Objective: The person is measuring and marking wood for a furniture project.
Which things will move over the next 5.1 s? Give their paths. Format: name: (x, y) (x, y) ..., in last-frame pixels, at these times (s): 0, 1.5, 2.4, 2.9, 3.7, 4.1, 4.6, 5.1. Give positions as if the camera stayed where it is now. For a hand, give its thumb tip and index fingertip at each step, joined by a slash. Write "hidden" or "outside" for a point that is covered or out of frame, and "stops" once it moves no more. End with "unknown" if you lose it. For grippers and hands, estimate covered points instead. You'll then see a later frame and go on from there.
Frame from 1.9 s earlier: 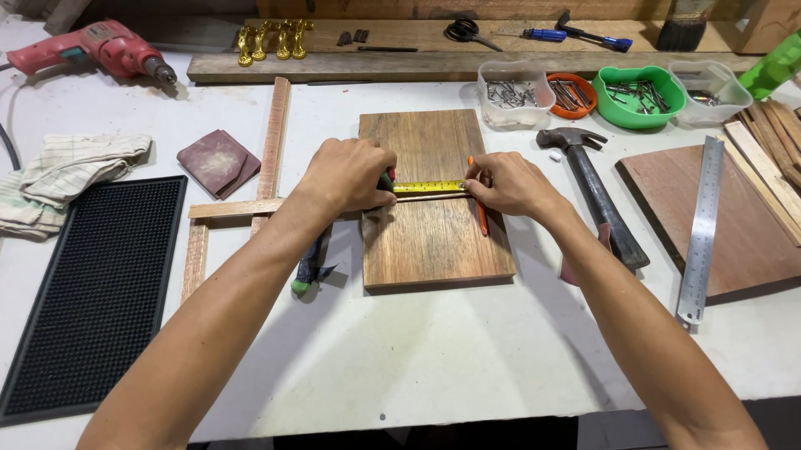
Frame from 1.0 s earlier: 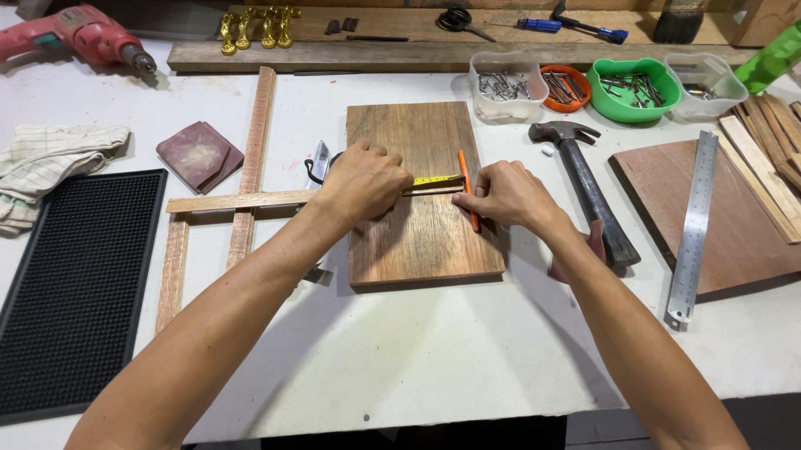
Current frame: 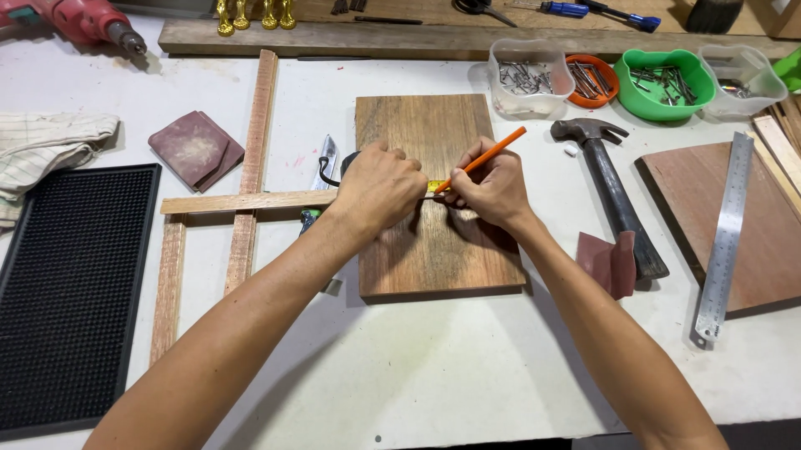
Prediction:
black and green tape measure: (359, 170) (380, 168) (409, 181) (407, 173) (558, 183) (552, 193) (552, 197) (550, 190)
orange pen: (481, 159) (491, 158) (471, 180) (467, 182) (601, 185) (575, 200) (570, 202) (578, 195)
left hand: (413, 192)/(386, 199) (387, 189)/(371, 177) (439, 195)/(422, 183) (426, 182)/(419, 172) (582, 210)/(563, 166) (570, 221)/(555, 180) (566, 226)/(562, 176) (605, 219)/(608, 174)
right hand: (454, 169)/(463, 168) (458, 157)/(456, 148) (454, 187)/(454, 184) (439, 192)/(439, 183) (591, 195)/(588, 163) (594, 214)/(576, 172) (584, 214)/(578, 177) (652, 223)/(653, 179)

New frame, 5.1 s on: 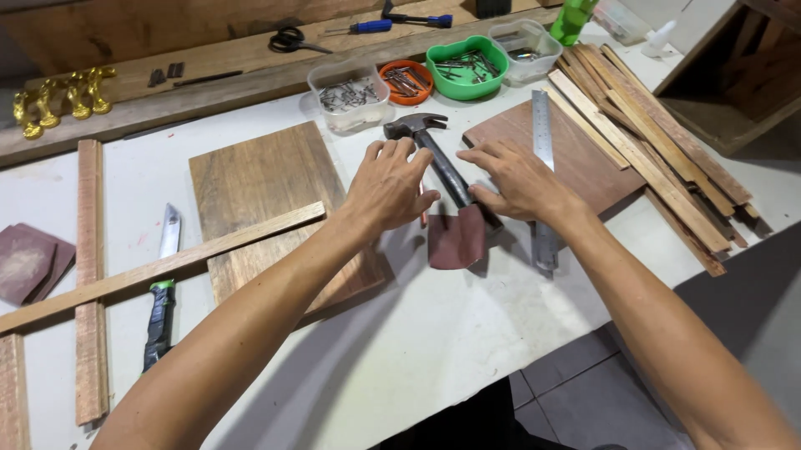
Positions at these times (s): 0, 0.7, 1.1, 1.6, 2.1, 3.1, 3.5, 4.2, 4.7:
steel ruler: (543, 179) (543, 179) (544, 186) (552, 173) (566, 186) (313, 243) (280, 263) stops
left hand: (435, 198)/(423, 161) (563, 134)/(547, 120) (557, 96)/(538, 83) (568, 77)/(559, 62) (595, 69)/(586, 59) (274, 148)/(279, 125) (243, 183)/(239, 160) (270, 233)/(246, 189) (271, 245)/(255, 193)
right hand: (472, 190)/(460, 154) (565, 179)/(572, 114) (559, 156)/(571, 86) (565, 144)/(595, 68) (583, 121)/(570, 107) (284, 166)/(269, 136) (268, 203)/(262, 176) (273, 213)/(265, 202) (276, 218)/(269, 210)

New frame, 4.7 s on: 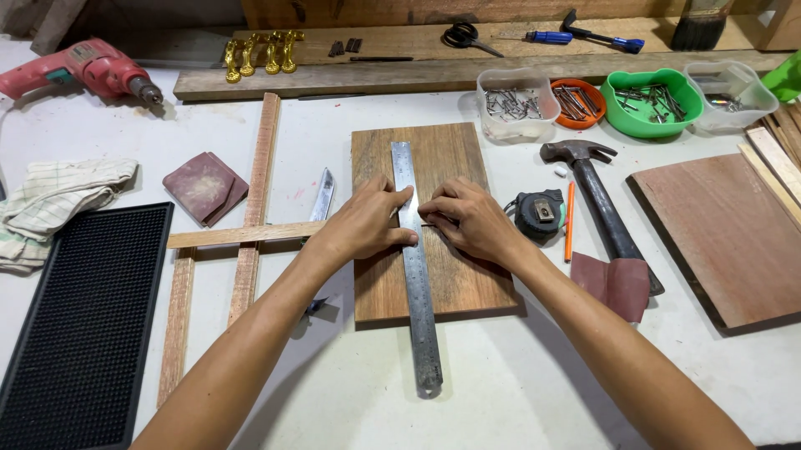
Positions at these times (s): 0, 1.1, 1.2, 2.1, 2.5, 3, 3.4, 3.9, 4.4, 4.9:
orange pen: (569, 221) (569, 221) (569, 221) (561, 233) (570, 229) (511, 163) (477, 195) stops
left hand: (416, 247)/(410, 191) (524, 250)/(527, 209) (551, 247)/(552, 210) (584, 187)/(579, 179) (572, 194)/(572, 184) (434, 211)/(442, 186) (421, 270)/(413, 206) stops
right hand: (427, 223)/(422, 212) (558, 213)/(559, 201) (581, 208)/(582, 198) (599, 202)/(589, 202) (606, 209)/(594, 206) (483, 198)/(490, 184) (436, 191)/(450, 200) (436, 194)/(451, 207) stops

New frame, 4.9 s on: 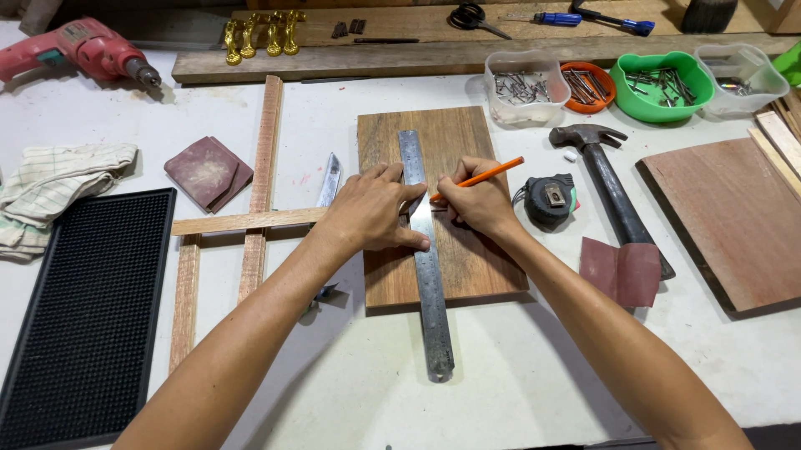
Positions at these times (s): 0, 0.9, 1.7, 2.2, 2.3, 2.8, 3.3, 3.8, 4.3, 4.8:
orange pen: (478, 177) (475, 178) (479, 156) (471, 156) (470, 157) (480, 157) (453, 193) (469, 217) (470, 224) (475, 223)
left hand: (427, 257)/(421, 186) (427, 256)/(421, 187) (435, 249)/(426, 180) (434, 249)/(426, 180) (434, 250)/(425, 180) (435, 253)/(425, 182) (427, 251)/(421, 182) (426, 253)/(418, 185) (425, 234)/(412, 183) (415, 197)/(402, 171)
right hand: (439, 178)/(455, 192) (436, 183)/(455, 195) (449, 178)/(454, 174) (440, 181)/(445, 183) (441, 176)/(444, 177) (448, 171)/(450, 178) (449, 230)/(457, 201) (488, 226)/(488, 216) (453, 246)/(452, 208) (424, 276)/(425, 190)

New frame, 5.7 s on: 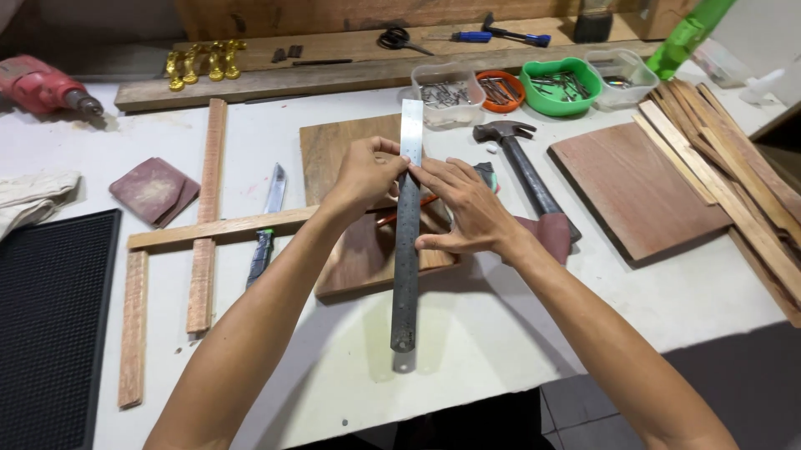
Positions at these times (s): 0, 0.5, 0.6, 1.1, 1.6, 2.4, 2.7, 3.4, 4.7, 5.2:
steel ruler: (408, 225) (517, 236) (525, 235) (529, 243) stops
long pale wooden strip: (288, 219) (288, 219) (288, 219) (288, 219) (288, 219) (288, 219) (264, 222) (306, 196) (344, 204) (339, 200)
left hand: (408, 159)/(402, 155) (528, 174)/(517, 166) (535, 177)/(526, 171) (538, 189)/(538, 183) (513, 181)/(505, 169) (265, 217)/(262, 199) (246, 224)/(247, 211) (304, 204)/(306, 201) (317, 175)/(331, 166) (330, 176)/(336, 176)
right hand: (415, 249)/(414, 164) (522, 256)/(541, 177) (529, 256)/(547, 180) (540, 242)/(553, 192) (510, 219)/(519, 171) (299, 229)/(284, 204) (282, 223)/(275, 210) (337, 186)/(315, 175) (347, 221)/(352, 187) (339, 227)/(348, 186)

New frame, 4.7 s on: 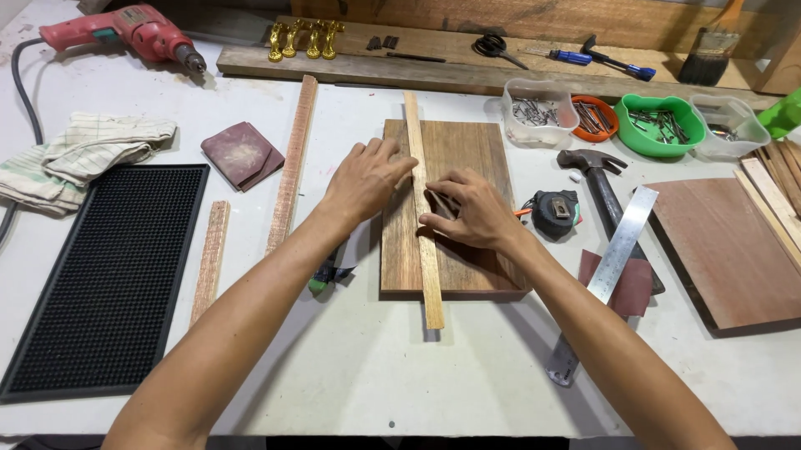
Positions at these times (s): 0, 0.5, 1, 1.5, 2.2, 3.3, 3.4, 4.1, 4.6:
steel ruler: (605, 280) (605, 280) (605, 280) (605, 280) (605, 280) (605, 280) (609, 277) (585, 258) (477, 224)
long pale wooden strip: (422, 204) (417, 198) (396, 172) (386, 183) (379, 190) (394, 187) stops
left hand: (395, 169)/(410, 163) (407, 172)/(413, 173) (393, 167)/(394, 159) (383, 191)/(387, 179) (379, 200)/(386, 190) (617, 227)/(610, 208) (632, 230)/(623, 207) (647, 216)/(636, 198) (542, 207)/(536, 191)
right hand: (422, 221)/(430, 188) (411, 226)/(426, 186) (421, 197)/(421, 173) (409, 195)/(408, 177) (412, 197)/(406, 180) (648, 242)/(648, 211) (656, 239)/(661, 208) (659, 238)/(672, 204) (581, 201)/(576, 179)

